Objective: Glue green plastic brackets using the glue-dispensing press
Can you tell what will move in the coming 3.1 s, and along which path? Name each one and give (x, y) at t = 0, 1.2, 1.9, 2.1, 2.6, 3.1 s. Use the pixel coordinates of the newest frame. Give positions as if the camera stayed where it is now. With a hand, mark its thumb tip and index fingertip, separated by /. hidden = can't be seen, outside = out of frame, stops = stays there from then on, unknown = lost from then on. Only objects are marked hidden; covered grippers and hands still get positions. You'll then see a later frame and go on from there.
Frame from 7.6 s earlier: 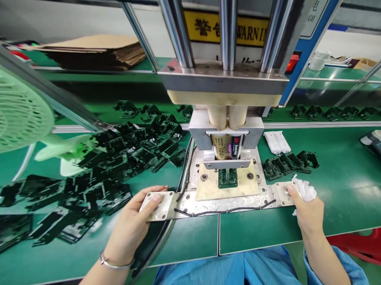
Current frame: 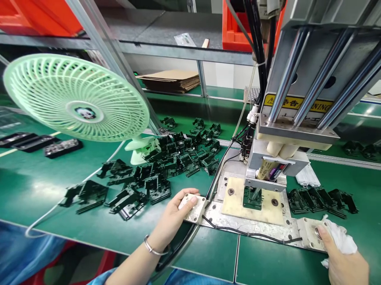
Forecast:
left hand: (198, 196)/(197, 193) (198, 195)/(195, 192) (198, 196)/(195, 192) (199, 196)/(195, 193) (199, 195)/(196, 192) (221, 199)/(211, 175)
right hand: (316, 230)/(328, 248) (318, 224)/(326, 230) (316, 224)/(326, 230) (316, 224)/(325, 229) (317, 224)/(326, 231) (315, 225)/(324, 233)

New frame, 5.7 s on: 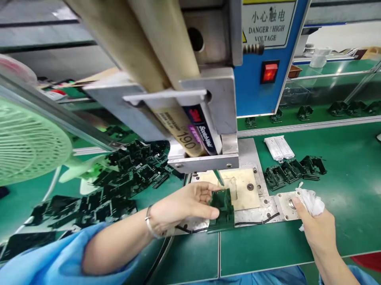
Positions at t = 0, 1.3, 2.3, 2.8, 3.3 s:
white wiping cloth: (311, 203) hidden (306, 192) (308, 193) (311, 201)
green plastic bracket: (221, 210) (228, 188) stops
left hand: (218, 216)/(218, 193) (157, 221)/(169, 210) unknown

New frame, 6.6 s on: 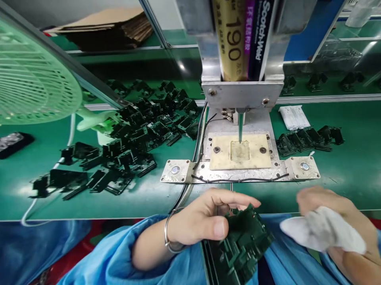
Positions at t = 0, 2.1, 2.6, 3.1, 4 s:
white wiping cloth: (321, 230) hidden hidden (328, 179) (317, 167)
green plastic bracket: hidden hidden hidden (208, 158) (239, 152)

